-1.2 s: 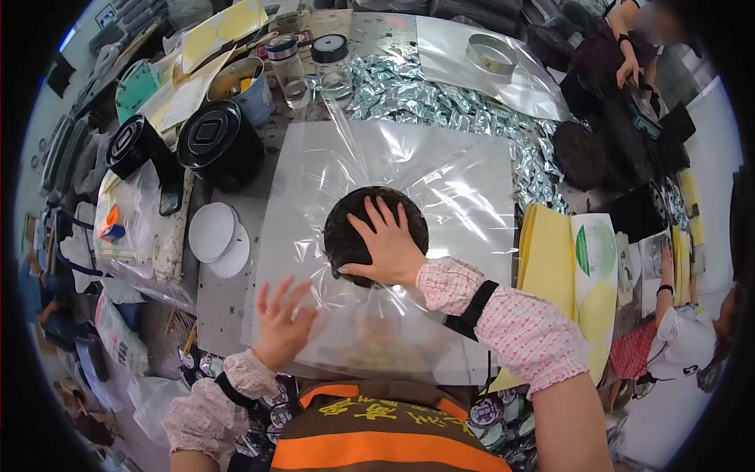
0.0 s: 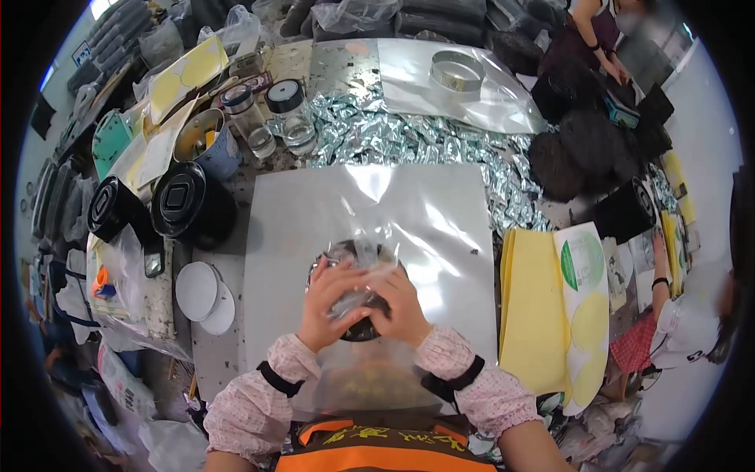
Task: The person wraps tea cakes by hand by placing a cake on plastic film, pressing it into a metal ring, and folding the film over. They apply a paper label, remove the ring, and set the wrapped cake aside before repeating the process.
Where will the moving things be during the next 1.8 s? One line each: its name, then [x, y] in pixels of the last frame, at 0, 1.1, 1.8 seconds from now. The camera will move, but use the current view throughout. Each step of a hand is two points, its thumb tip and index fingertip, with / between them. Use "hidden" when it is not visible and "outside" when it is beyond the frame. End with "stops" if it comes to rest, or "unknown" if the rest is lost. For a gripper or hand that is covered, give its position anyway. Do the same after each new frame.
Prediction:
clear plastic film sheet: [360, 269] [369, 283] [372, 284]
right hand: [381, 296]/[368, 279] [505, 189]/[514, 186] [516, 205]/[523, 207]

